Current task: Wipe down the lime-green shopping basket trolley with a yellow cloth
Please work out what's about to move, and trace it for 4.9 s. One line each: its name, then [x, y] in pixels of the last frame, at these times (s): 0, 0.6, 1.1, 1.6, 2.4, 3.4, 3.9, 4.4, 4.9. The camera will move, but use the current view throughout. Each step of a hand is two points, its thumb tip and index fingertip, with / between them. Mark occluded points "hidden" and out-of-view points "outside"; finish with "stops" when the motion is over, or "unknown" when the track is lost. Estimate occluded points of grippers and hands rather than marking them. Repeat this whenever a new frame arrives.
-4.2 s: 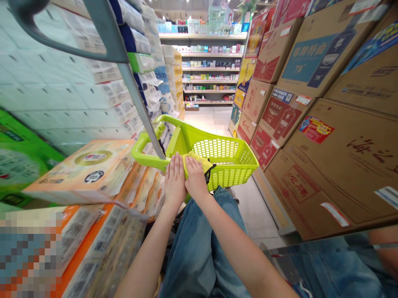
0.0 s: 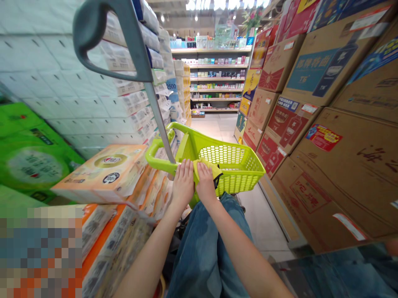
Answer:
lime-green shopping basket trolley: [208, 161] [206, 160] [206, 161] [207, 160] [207, 160] [207, 160] [206, 159] [204, 158] [200, 159]
yellow cloth with black trim: [210, 170] [219, 171] [236, 173] [210, 169] [219, 170] [234, 173] [209, 170] [233, 171] [221, 171]
left hand: [191, 178]/[193, 161] [193, 178]/[192, 162] [193, 180]/[192, 162] [191, 179]/[192, 161] [191, 181]/[192, 161] [192, 181]/[192, 160] [192, 179]/[191, 161] [193, 180]/[192, 160] [178, 171]/[183, 161]
right hand: [202, 182]/[196, 164] [213, 182]/[209, 165] [232, 185]/[225, 168] [207, 184]/[200, 165] [216, 185]/[209, 166] [230, 187]/[224, 168] [204, 183]/[199, 164] [231, 183]/[224, 167] [219, 184]/[212, 169]

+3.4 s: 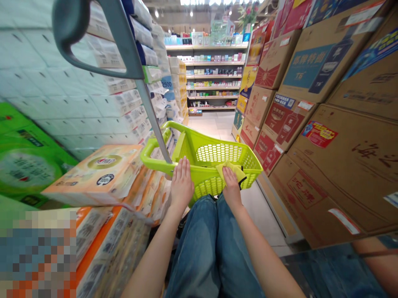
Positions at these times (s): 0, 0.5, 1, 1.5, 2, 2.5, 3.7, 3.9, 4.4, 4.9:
lime-green shopping basket trolley: [204, 159] [203, 158] [202, 157] [198, 158] [194, 160] [186, 163] [182, 164] stops
yellow cloth with black trim: [231, 171] [207, 169] [231, 169] [219, 170] [224, 173] [246, 174] [221, 175] [226, 176] [224, 175] [238, 175]
left hand: [190, 181]/[189, 160] [189, 178]/[188, 160] [191, 179]/[189, 159] [175, 170]/[180, 160] [207, 179]/[211, 162] [210, 183]/[216, 171] [204, 187]/[207, 171] stops
right hand: [228, 185]/[222, 167] [202, 183]/[196, 163] [229, 182]/[222, 165] [217, 183]/[209, 167] [214, 183]/[207, 170] [250, 188]/[244, 171] [214, 187]/[209, 170] [222, 189]/[215, 172] [218, 187]/[213, 171] [237, 189]/[231, 171]

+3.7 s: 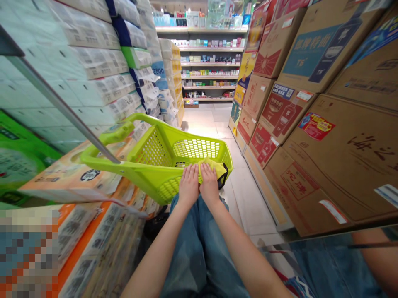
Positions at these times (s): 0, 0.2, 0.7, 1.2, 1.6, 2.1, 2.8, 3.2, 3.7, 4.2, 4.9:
yellow cloth with black trim: [215, 169] [220, 170] [217, 169] [231, 169] [214, 168] [232, 169] [232, 170] [214, 169] [232, 169] [214, 169] [213, 169]
right hand: [207, 181]/[202, 164] [215, 183]/[208, 166] [211, 181]/[207, 164] [230, 182]/[225, 165] [208, 182]/[201, 165] [231, 182]/[227, 165] [230, 182]/[226, 165] [209, 181]/[204, 165] [228, 184]/[224, 165] [209, 183]/[202, 166] [208, 182]/[202, 165]

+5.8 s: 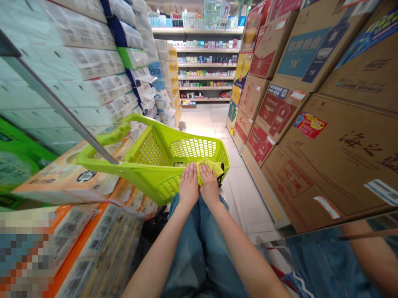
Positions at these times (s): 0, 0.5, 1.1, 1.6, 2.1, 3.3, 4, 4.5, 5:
yellow cloth with black trim: [211, 168] [230, 167] [223, 167] [211, 168] [230, 167] [211, 167] [218, 167] [228, 167] [213, 166]
right hand: [205, 182]/[198, 166] [229, 181]/[226, 163] [222, 182]/[214, 165] [205, 181]/[199, 164] [229, 182]/[225, 164] [204, 179]/[197, 164] [212, 180]/[207, 163] [227, 181]/[221, 163] [210, 181]/[201, 165]

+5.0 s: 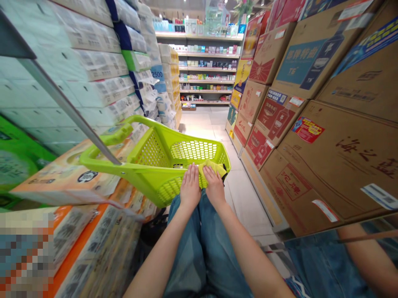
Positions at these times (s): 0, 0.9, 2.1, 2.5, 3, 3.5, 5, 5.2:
yellow cloth with black trim: [215, 169] [222, 169] [224, 170] [218, 169] [215, 169] [230, 168] stops
right hand: [211, 184]/[202, 168] [221, 184]/[213, 167] [220, 182]/[215, 165] [217, 183]/[208, 167] [211, 181]/[205, 166] [231, 182]/[224, 165] [226, 182]/[218, 165] [227, 181]/[221, 164]

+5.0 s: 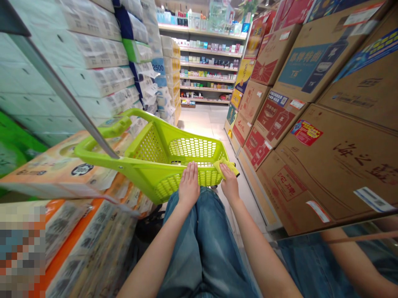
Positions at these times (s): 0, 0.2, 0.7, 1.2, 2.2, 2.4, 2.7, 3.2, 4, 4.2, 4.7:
yellow cloth with black trim: [226, 167] [227, 167] [218, 167] [218, 167] [213, 167] [226, 168] [225, 169] [225, 169] [218, 167] [228, 168] [213, 167]
right hand: [225, 180]/[218, 163] [226, 180]/[221, 163] [217, 181]/[209, 164] [213, 179]/[208, 163] [209, 181]/[200, 165] [226, 181]/[219, 165] [220, 180]/[216, 164] [224, 182]/[217, 165] [216, 182]/[208, 166] [226, 183]/[221, 165] [207, 181]/[200, 165]

